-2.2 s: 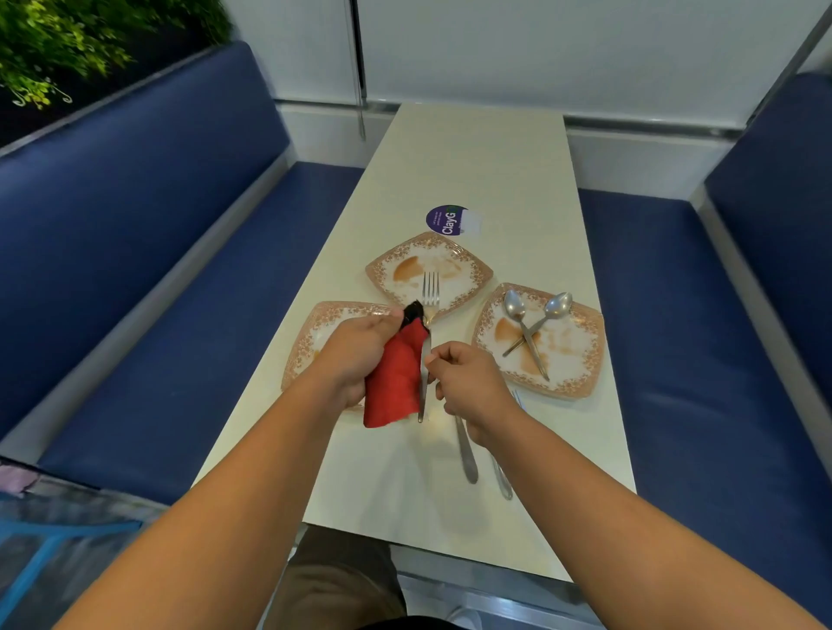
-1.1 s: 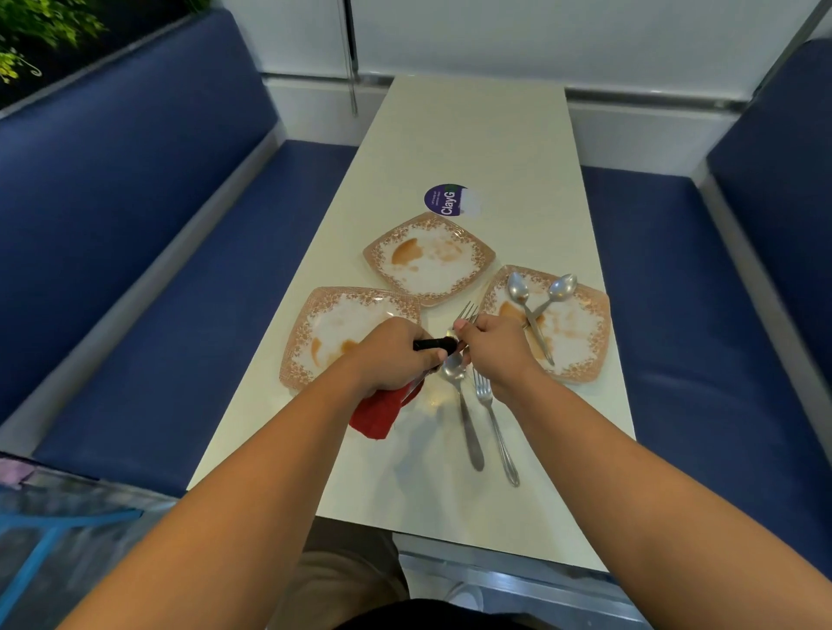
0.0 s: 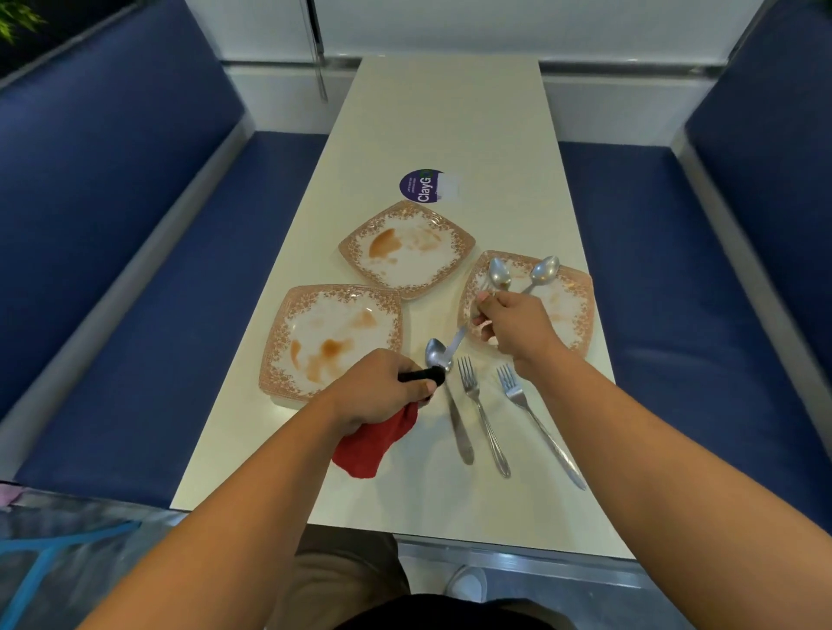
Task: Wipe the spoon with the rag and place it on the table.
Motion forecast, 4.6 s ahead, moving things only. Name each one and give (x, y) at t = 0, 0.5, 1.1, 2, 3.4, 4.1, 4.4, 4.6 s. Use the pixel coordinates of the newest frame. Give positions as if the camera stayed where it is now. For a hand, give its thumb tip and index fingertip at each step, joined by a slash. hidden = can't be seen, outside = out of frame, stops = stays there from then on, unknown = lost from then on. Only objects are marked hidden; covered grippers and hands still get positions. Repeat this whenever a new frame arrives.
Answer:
red rag with black edge: (380, 433) (389, 388) (405, 320) (378, 395) (433, 330) (446, 325) (449, 316) (442, 311)
metal fork: (462, 335) (455, 358) (441, 368) (433, 422) (430, 444) stops
metal spoon: (502, 282) (502, 282) (502, 282) (502, 282) (512, 283) (521, 274) (518, 276) (501, 282)
left hand: (431, 383)/(427, 397) (405, 304)/(403, 308) (418, 308)/(418, 306) (385, 322)/(389, 324) (422, 289)/(430, 291) (432, 278)/(440, 282) (439, 263)/(440, 268) (440, 256)/(440, 262)
right hand: (480, 292)/(473, 315) (458, 341)/(449, 366) (435, 352)/(438, 378) (428, 421)/(437, 435) (533, 316)/(537, 323) (535, 327)/(535, 320) (533, 336)/(515, 325) (510, 337)/(495, 333)

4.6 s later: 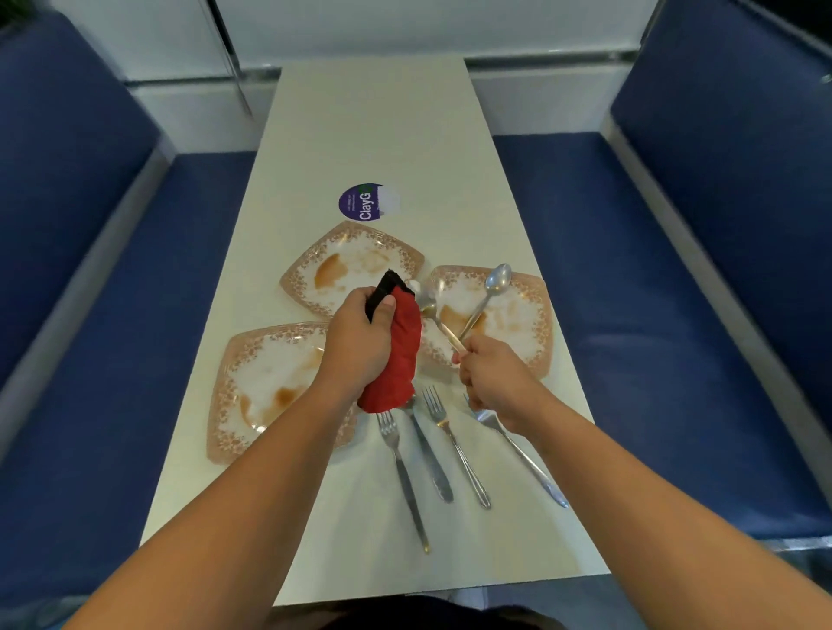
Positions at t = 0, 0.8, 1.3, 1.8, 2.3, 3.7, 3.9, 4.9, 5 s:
red rag with black edge: (397, 348) (380, 346) (366, 337) (372, 383) (402, 404) (408, 468) (396, 475) (462, 391) (474, 389)
metal spoon: (449, 333) (424, 405) (425, 418) (430, 416) (434, 400) (473, 463) (483, 441) (487, 406) (494, 404)
left hand: (386, 291)/(388, 295) (368, 331)/(370, 321) (346, 327)/(354, 320) (357, 323)/(360, 342) (407, 347)/(411, 356) (469, 424)/(456, 434) (454, 442)/(439, 440) (458, 374)/(454, 367) (471, 373)/(469, 365)
right hand: (471, 364)/(456, 363) (439, 395)/(430, 419) (436, 403)/(434, 426) (443, 403)/(436, 425) (442, 409)/(436, 425) (490, 343)/(508, 382) (513, 332)/(528, 374) (509, 349)/(488, 379) (503, 349)/(483, 381)

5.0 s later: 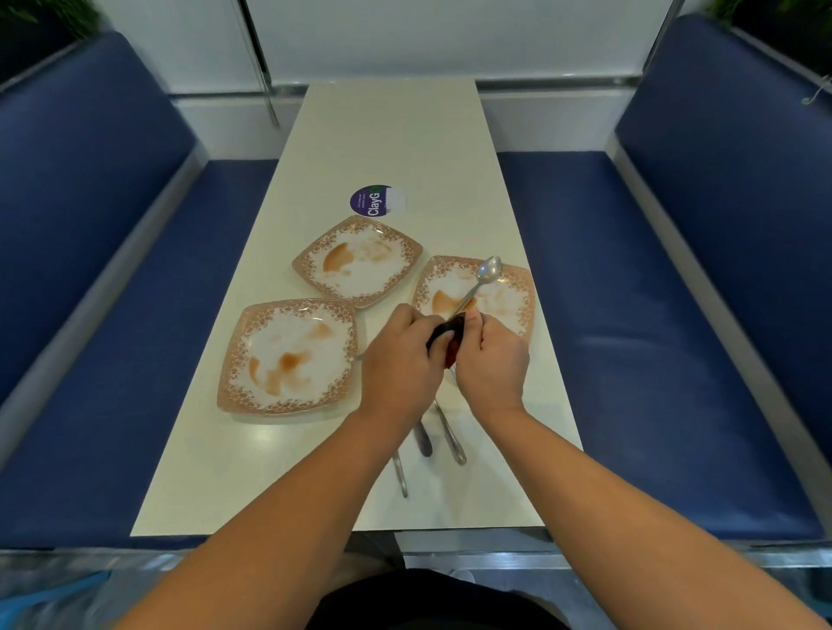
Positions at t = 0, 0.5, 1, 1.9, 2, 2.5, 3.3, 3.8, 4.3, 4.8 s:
red rag with black edge: (450, 343) (375, 398) (411, 409) (392, 417) (390, 394) (420, 325) (415, 380) (388, 356) (405, 390) (404, 394)
metal spoon: (455, 335) (444, 343) (451, 343) (469, 327) (461, 339) (438, 334) (435, 343) (478, 353) (485, 406) (471, 429)
left hand: (447, 328)/(447, 324) (407, 357)/(408, 359) (451, 354)/(434, 375) (425, 358)/(406, 379) (407, 327)/(396, 332) (429, 318)/(419, 301) (423, 326)/(424, 325) (389, 305)/(388, 302) (412, 336)/(411, 335) (413, 338)/(411, 336)
right hand: (477, 310)/(459, 340) (511, 297)/(500, 332) (473, 303)/(482, 335) (464, 330)/(449, 360) (458, 341)/(451, 368) (442, 351)/(446, 367) (444, 371)/(442, 373) (487, 359)/(476, 365) (493, 415)/(490, 430) (484, 432)/(477, 437)

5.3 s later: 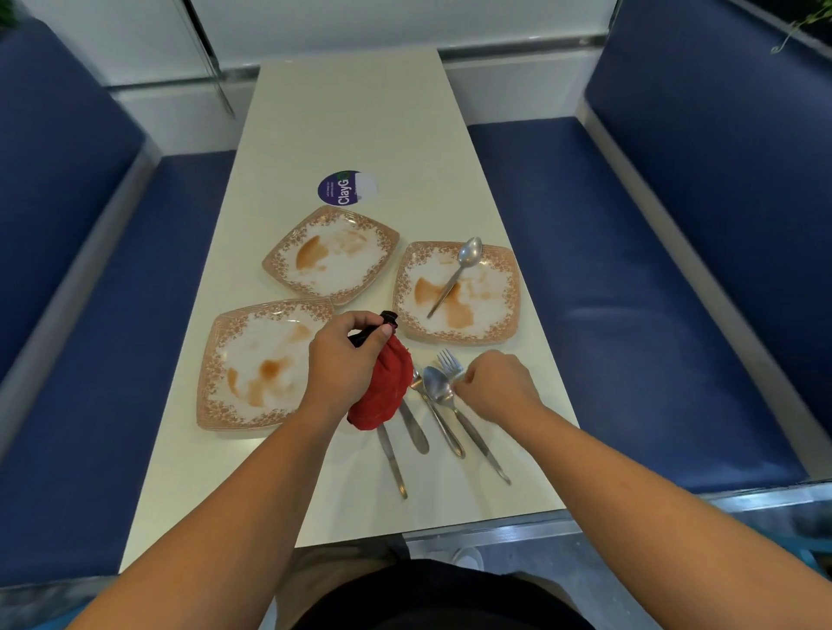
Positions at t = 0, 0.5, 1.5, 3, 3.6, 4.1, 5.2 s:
red rag with black edge: (385, 379) (356, 331) (368, 322) (394, 384) (394, 349) (406, 309) (401, 305)
metal spoon: (455, 278) (455, 278) (458, 254) (435, 289) (427, 311) (430, 328) (431, 341)
left hand: (388, 323)/(384, 320) (356, 282)/(354, 278) (367, 276)/(366, 267) (426, 345)/(436, 338) (412, 304)/(420, 296) (406, 268)/(404, 261) (403, 276)/(401, 272)
right hand: (462, 384)/(475, 396) (465, 271)/(470, 285) (463, 252)/(459, 257) (436, 293)/(433, 293) (430, 312)/(427, 307) (430, 320)/(425, 323) (423, 329)/(431, 341)

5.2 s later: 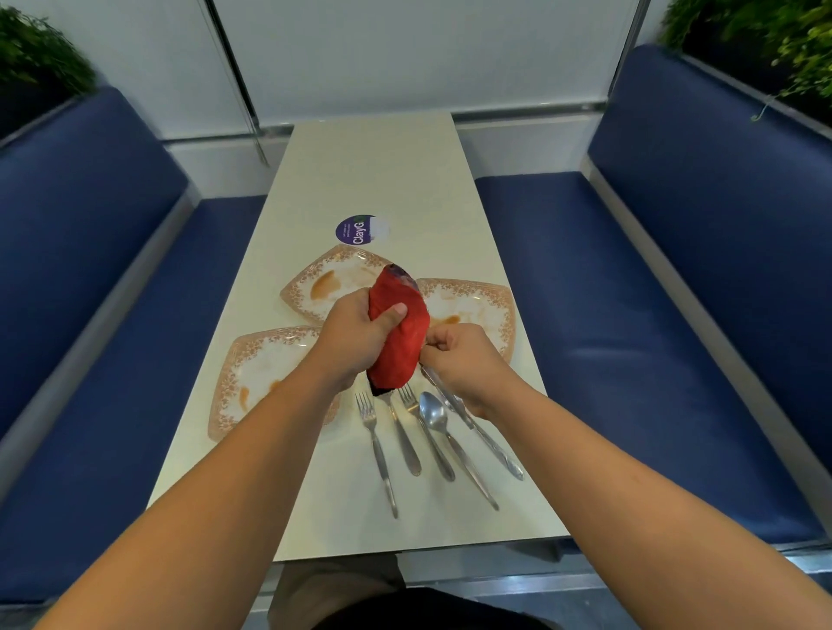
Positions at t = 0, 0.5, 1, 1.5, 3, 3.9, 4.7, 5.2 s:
red rag with black edge: (398, 330) (380, 310) (382, 307) (378, 324) (392, 365) (391, 366) (434, 384) (414, 375)
metal spoon: (424, 364) (413, 343) (414, 346) (414, 356) (444, 340) (456, 339) (456, 333) (497, 405)
left hand: (400, 304)/(399, 301) (389, 276)/(379, 291) (392, 289)/(393, 282) (391, 305)/(381, 298) (412, 366)/(408, 368) (410, 347)/(408, 361) (446, 374)/(444, 386) (425, 357)/(421, 371)
right hand: (416, 352)/(424, 364) (417, 349)/(413, 377) (412, 350)/(410, 382) (424, 378)/(429, 405) (499, 297)/(498, 323) (510, 290)/(500, 310) (461, 335)/(452, 347) (517, 411)/(503, 416)

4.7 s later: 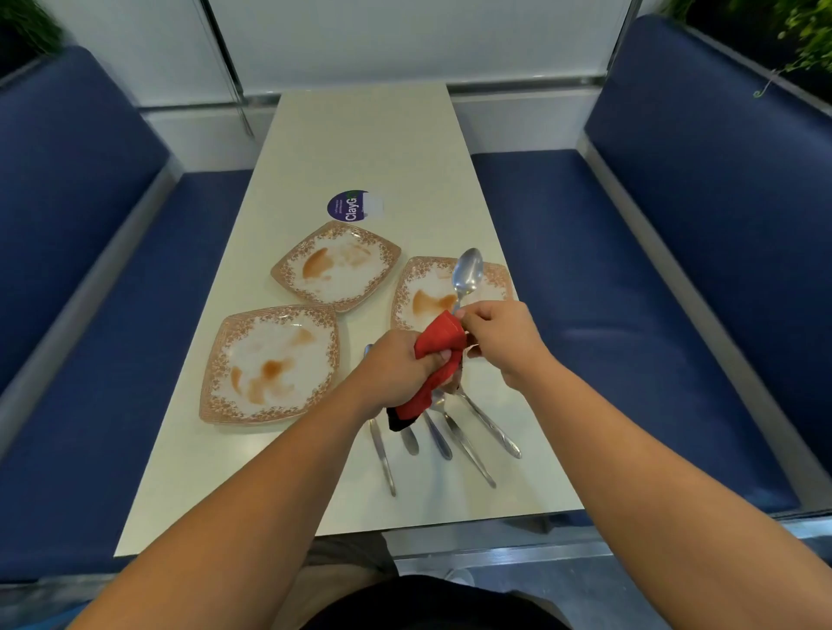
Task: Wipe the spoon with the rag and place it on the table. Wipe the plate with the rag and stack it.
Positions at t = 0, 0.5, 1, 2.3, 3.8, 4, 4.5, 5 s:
red rag with black edge: (433, 364) (413, 355) (402, 360) (217, 354) (296, 293) (341, 278) (311, 319) (402, 318)
metal spoon: (456, 312) (497, 386) (494, 414) hidden hidden hidden (486, 430) hidden
square plate with brown patterned rim: (273, 365) (273, 365) (273, 365) (258, 353) (303, 336) (286, 342) (342, 310) (329, 299)
left hand: (445, 353)/(444, 366) (424, 336)/(420, 350) (415, 342)/(408, 357) (212, 347)/(208, 343) (281, 286)/(269, 265) (334, 255)/(324, 243) (302, 303)/(306, 296) (402, 316)/(414, 313)
right hand: (461, 314)/(451, 326) (515, 390)/(501, 395) (501, 405)/(509, 414) (345, 336)/(337, 339) (377, 257)/(374, 306) (370, 259)/(360, 296) (430, 253)/(421, 285) (427, 253)/(400, 272)

